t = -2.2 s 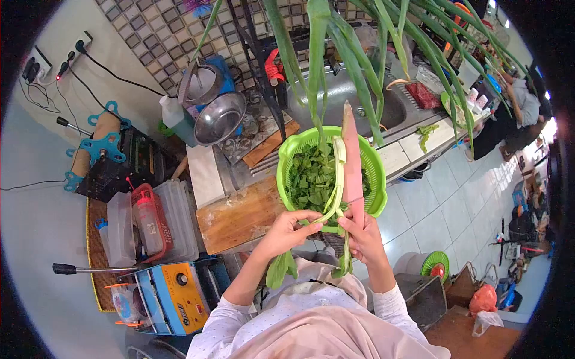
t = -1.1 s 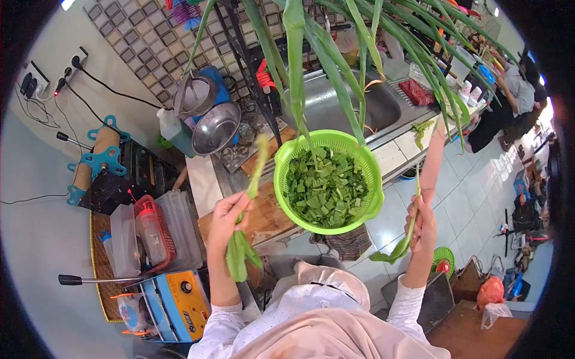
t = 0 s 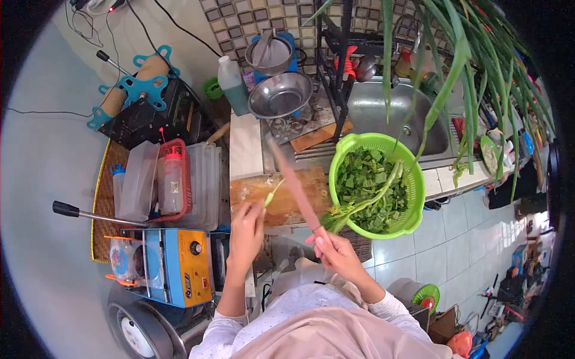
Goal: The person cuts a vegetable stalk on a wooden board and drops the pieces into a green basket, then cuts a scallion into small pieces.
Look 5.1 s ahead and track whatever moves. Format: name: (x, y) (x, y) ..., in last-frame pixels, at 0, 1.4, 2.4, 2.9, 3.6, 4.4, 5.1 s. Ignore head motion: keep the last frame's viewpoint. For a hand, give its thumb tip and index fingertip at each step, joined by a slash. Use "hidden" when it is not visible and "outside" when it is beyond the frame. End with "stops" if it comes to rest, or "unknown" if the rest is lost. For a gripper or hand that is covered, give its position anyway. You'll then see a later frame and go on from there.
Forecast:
pink kitchen knife: (299, 196) (288, 215) (266, 181) (318, 276) outside (352, 246) (282, 214)
single green leaf stalk: (265, 206) (246, 221) (236, 220) (263, 246) (295, 296) (238, 229) (240, 222)
left hand: (262, 212)/(263, 200) (276, 213)/(275, 209) (241, 218)/(241, 217) (274, 242)/(269, 236) (308, 296)/(306, 289) (263, 232)/(271, 216) (274, 215)/(273, 209)
right hand: (317, 238)/(307, 241) (306, 241)/(310, 243) (281, 214)/(286, 204) (324, 301)/(329, 297) outside (337, 283)/(337, 275) (308, 250)/(311, 239)

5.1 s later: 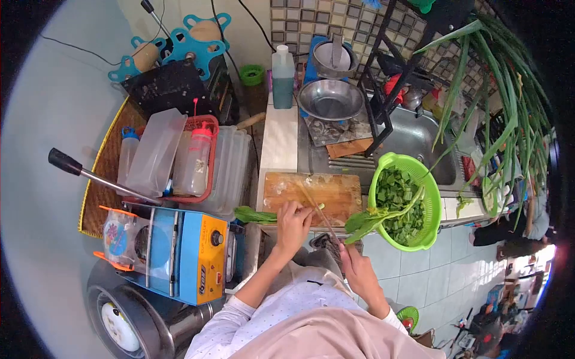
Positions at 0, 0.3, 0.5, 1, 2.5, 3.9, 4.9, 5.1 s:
pink kitchen knife: (322, 215) (321, 216) (314, 200) (328, 216) (324, 218) (317, 212) (317, 221) (312, 216)
single green leaf stalk: (272, 217) (274, 217) (274, 217) (272, 216) (278, 226) (299, 218) (297, 220) (294, 221)
right hand: (344, 253)/(345, 244) (339, 251)/(339, 248) (329, 234)/(331, 230) (345, 249)/(342, 244) (341, 251)/(339, 244) (331, 242)/(334, 238) (338, 253)/(337, 252) (330, 249)/(334, 250)

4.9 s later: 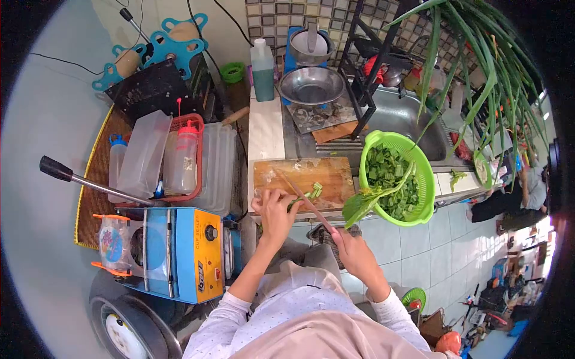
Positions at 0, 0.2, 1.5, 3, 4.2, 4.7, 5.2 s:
pink kitchen knife: (310, 205) (305, 200) (300, 196) (301, 202) (286, 190) (298, 197) (294, 198)
single green leaf stalk: (289, 206) (287, 208) (291, 201) (282, 200) (273, 202) (280, 201) (280, 203)
left hand: (299, 203)/(294, 198) (301, 204)/(296, 201) (295, 202)/(291, 196) (287, 199)/(283, 197) (280, 207)/(281, 199) (290, 200)/(285, 196) (291, 203)/(288, 200)
right hand: (335, 234)/(334, 235) (327, 231)/(331, 232) (324, 226)/(327, 228) (324, 231)/(323, 230) (309, 217)/(313, 217) (324, 225)/(324, 225) (317, 227)/(323, 227)

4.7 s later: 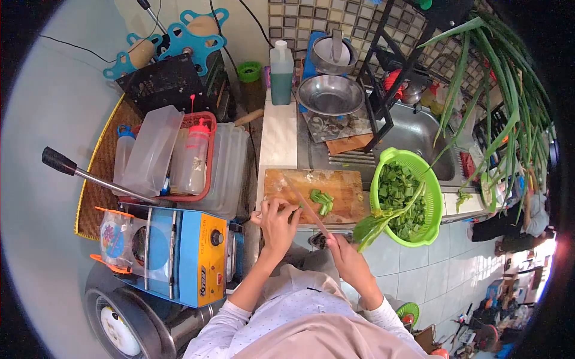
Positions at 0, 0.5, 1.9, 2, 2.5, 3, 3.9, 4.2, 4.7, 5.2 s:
pink kitchen knife: (308, 209) (303, 210) (300, 218) (295, 211) (314, 207) (304, 221) (346, 218) (341, 219) (323, 224) (319, 220)
left hand: (299, 212)/(295, 207) (300, 215)/(297, 211) (291, 216)/(289, 214) (293, 216)/(290, 214) (287, 221)/(287, 211) (291, 217)/(288, 215) (292, 205)/(290, 198) (313, 198)/(307, 179) (318, 192)/(312, 172) (306, 188)/(303, 164)
right hand: (332, 240)/(331, 239) (325, 242)/(329, 241) (320, 246)/(328, 249) (314, 238)/(323, 242) (332, 235)/(335, 236) (327, 249)/(334, 251) (351, 249)/(336, 253) (352, 243)/(336, 252) (335, 235)/(318, 247) (333, 235)/(315, 245)

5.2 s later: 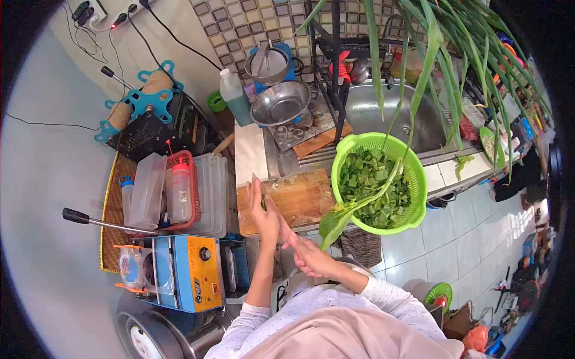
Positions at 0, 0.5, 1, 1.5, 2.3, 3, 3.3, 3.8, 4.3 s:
pink kitchen knife: (280, 224) (398, 211) (426, 203) (422, 240) (414, 174) (341, 187) (304, 213) (300, 218) (320, 222)
leafy stalk bunch with pale base: (364, 203) (364, 203) (364, 203) (375, 195) (349, 175) (290, 214) (267, 229) (264, 228) (259, 232)
pile of chopped green pieces: (264, 203) (402, 174) hidden hidden hidden hidden hidden hidden hidden
left hand: (266, 198)/(257, 178) (404, 177)/(403, 147) (406, 188)/(408, 159) (374, 199)/(378, 174) (344, 182)/(348, 187) (273, 225)/(275, 215) (257, 241)/(258, 230) (287, 221)/(277, 208) (281, 217)/(276, 208)
right hand: (293, 237)/(285, 248) (391, 248)/(380, 238) (422, 246)/(421, 235) (417, 248)/(420, 236) (409, 222)/(411, 209) (369, 229)/(360, 224) (338, 242)/(337, 234) (332, 249)/(332, 241) (341, 248)/(347, 232)

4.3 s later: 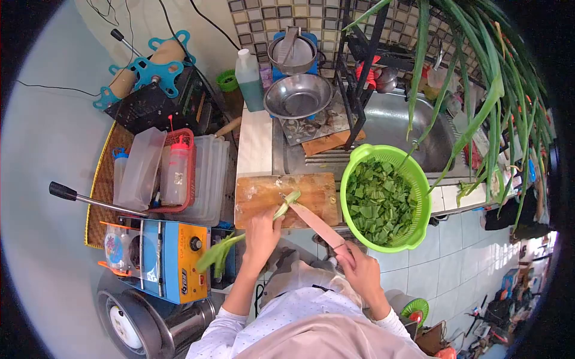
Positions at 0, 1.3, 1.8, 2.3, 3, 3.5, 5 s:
pink kitchen knife: (322, 229) (316, 237) (311, 233) (289, 208) (283, 200) (282, 201) (290, 207)
leafy stalk bunch with pale base: (256, 230) (235, 221) (233, 217) (231, 225) stops
left hand: (282, 217)/(278, 207) (288, 215)/(276, 218) (290, 221)/(276, 221) (287, 220)/(274, 223) (286, 221)/(275, 223) (288, 220)/(276, 223) (285, 222)/(272, 227)
right hand: (338, 259)/(347, 243) (331, 256)/(329, 253) (324, 252)/(323, 251) (306, 231)/(306, 228) (304, 227)/(304, 225) (304, 227)/(305, 225) (307, 231)/(308, 224)

